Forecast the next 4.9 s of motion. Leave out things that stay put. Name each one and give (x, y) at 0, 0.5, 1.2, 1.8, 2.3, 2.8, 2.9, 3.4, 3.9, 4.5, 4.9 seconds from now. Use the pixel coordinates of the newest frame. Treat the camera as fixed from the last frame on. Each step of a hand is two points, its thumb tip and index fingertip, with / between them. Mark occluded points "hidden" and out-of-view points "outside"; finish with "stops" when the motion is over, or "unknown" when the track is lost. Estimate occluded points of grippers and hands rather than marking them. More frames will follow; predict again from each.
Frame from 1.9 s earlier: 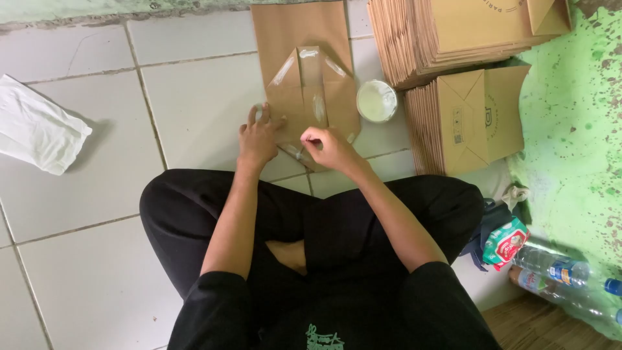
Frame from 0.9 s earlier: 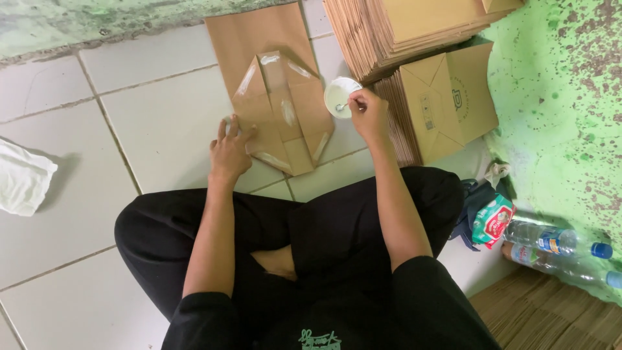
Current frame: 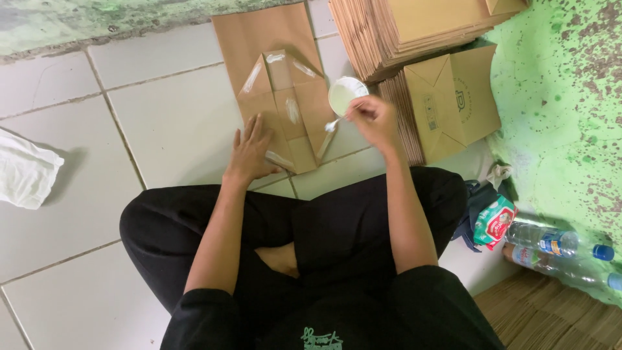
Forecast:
small glue applicator stick: (337, 122) (306, 159) (309, 161) (305, 164) (322, 151) (322, 146) (324, 149) (313, 136) (361, 104) (360, 110) (360, 114)
left hand: (279, 173)/(272, 134) (276, 171)/(273, 136) (272, 169)/(272, 136) (272, 168)/(272, 136) (273, 169)/(273, 137) (272, 168)/(273, 137) (273, 168)/(273, 137) (273, 167)/(273, 136) (280, 179)/(274, 128) (259, 130)/(248, 121) (239, 143)/(239, 111)
right hand: (347, 110)/(348, 107) (308, 152)/(308, 153) (310, 157)/(312, 160) (306, 160)/(306, 163) (324, 145)/(324, 146) (324, 137)/(323, 135) (325, 141)/(324, 140) (322, 127)/(323, 125) (363, 100)/(370, 99) (311, 101)/(312, 45) (294, 136)/(291, 124)

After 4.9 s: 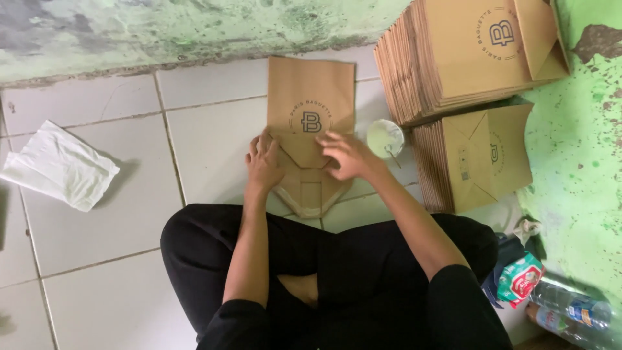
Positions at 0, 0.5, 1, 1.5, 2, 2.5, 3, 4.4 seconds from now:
left hand: (274, 171)/(278, 140) (281, 151)/(281, 141) (283, 147)/(276, 137) (295, 161)/(287, 153) (297, 163)/(288, 160) (295, 171)/(291, 162) (287, 194)/(289, 151) (264, 187)/(288, 154)
right hand: (327, 170)/(325, 158) (322, 156)/(304, 131) (352, 152)/(344, 141) (350, 146)/(335, 141) (323, 168)/(321, 160) (342, 175)/(330, 173) (340, 197)/(342, 188) (293, 154)/(293, 150)

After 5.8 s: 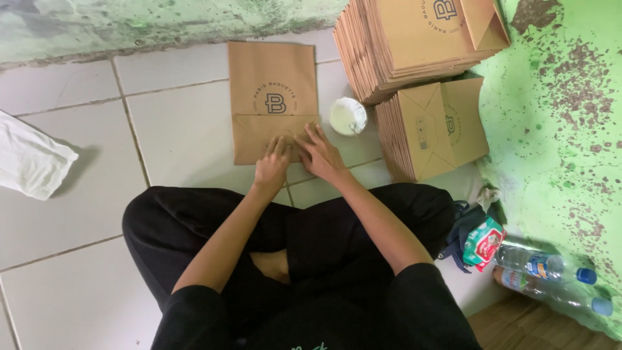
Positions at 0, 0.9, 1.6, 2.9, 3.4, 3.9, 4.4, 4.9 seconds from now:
brown printed paper bag: (275, 103) (278, 103) (275, 101) (272, 115) (269, 123) stops
left hand: (281, 164)/(288, 148) (287, 163)/(278, 137) (286, 164)/(274, 132) (279, 166)/(276, 150) (282, 178)/(277, 157) (282, 176)/(275, 162) (280, 194)/(275, 161) (281, 192)/(283, 154)
right hand: (302, 154)/(295, 138) (327, 166)/(318, 161) (311, 162)/(288, 138) (303, 159)/(286, 151) (282, 158)/(288, 122) (288, 147)/(288, 127) (283, 171)/(289, 121) (306, 138)/(292, 134)

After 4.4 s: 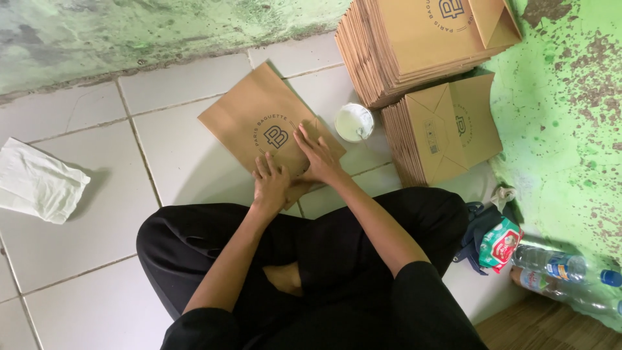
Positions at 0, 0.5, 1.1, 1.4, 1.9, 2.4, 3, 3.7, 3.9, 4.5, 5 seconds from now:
brown printed paper bag: (272, 134) (271, 133) (268, 126) (268, 137) (536, 89) (462, 130) stops
brown printed paper bag: (447, 26) (447, 26) (447, 26) (447, 26) (447, 26) (447, 26) (447, 26) (439, 17) (445, 35) (361, 102) (339, 95)
left hand: (287, 203)/(281, 170) (288, 201)/(288, 163) (258, 176)/(250, 152) (248, 170)/(226, 146) (351, 166)/(343, 146) (449, 163)/(434, 134) (430, 174)/(427, 140) (398, 123)/(379, 96) (406, 114)/(383, 103) (334, 133)/(317, 105) (297, 104)/(282, 92)
right hand: (289, 181)/(293, 130) (310, 147)/(296, 144) (304, 169)/(324, 134) (295, 177)/(308, 155) (502, 145)/(545, 130) (454, 172)/(453, 185) (476, 145)/(473, 153) (467, 45)/(466, 50) (467, 75)/(464, 83) (328, 154)/(326, 126) (424, 127)/(424, 111)

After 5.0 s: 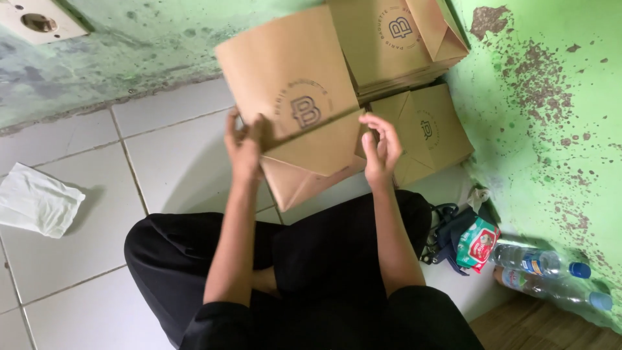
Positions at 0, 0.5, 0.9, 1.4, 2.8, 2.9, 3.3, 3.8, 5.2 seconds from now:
brown printed paper bag: (296, 107) (238, 120) (245, 139) (238, 140) (245, 145) (244, 142) (245, 145) (244, 144) (251, 141)
plastic cup of white glue: (327, 133) (327, 133) (327, 133) (327, 133) (327, 133) (327, 133) (327, 133) (323, 138) (314, 141)
left hand: (257, 117)/(245, 107) (145, 127)/(176, 119) (233, 179)/(233, 176) (242, 172)/(230, 154) (210, 175)/(212, 169) (204, 180)/(216, 168) (220, 177)/(228, 164) (249, 166)/(252, 154) (273, 185)/(272, 181)
right hand: (365, 130)/(366, 116) (299, 142)/(310, 115) (291, 163)/(294, 171) (277, 176)/(266, 140) (297, 161)/(290, 152) (307, 158)/(301, 152) (329, 168)/(322, 150) (314, 161)/(328, 122) (327, 126)/(331, 122)

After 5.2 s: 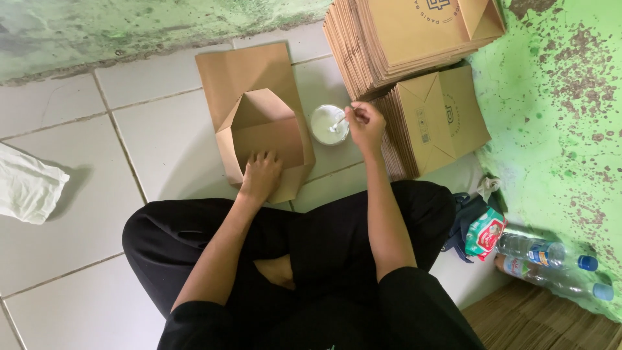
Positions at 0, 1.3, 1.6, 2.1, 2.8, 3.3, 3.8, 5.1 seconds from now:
small glue applicator stick: (339, 122) (240, 148) (238, 146) (238, 148) (235, 154) (236, 145) (239, 153) (333, 124)
left hand: (278, 170)/(277, 165) (298, 186)/(274, 169) (298, 189)/(276, 170) (299, 189)/(274, 168) (300, 190)/(273, 168) (298, 190)/(273, 169) (299, 191)/(274, 170) (293, 181)/(281, 178)
right hand: (345, 109)/(349, 105) (246, 142)/(245, 136) (242, 143)/(239, 141) (244, 146)/(241, 144) (239, 150)/(236, 148) (244, 142)/(241, 142) (245, 149)/(243, 150) (332, 120)/(331, 117)

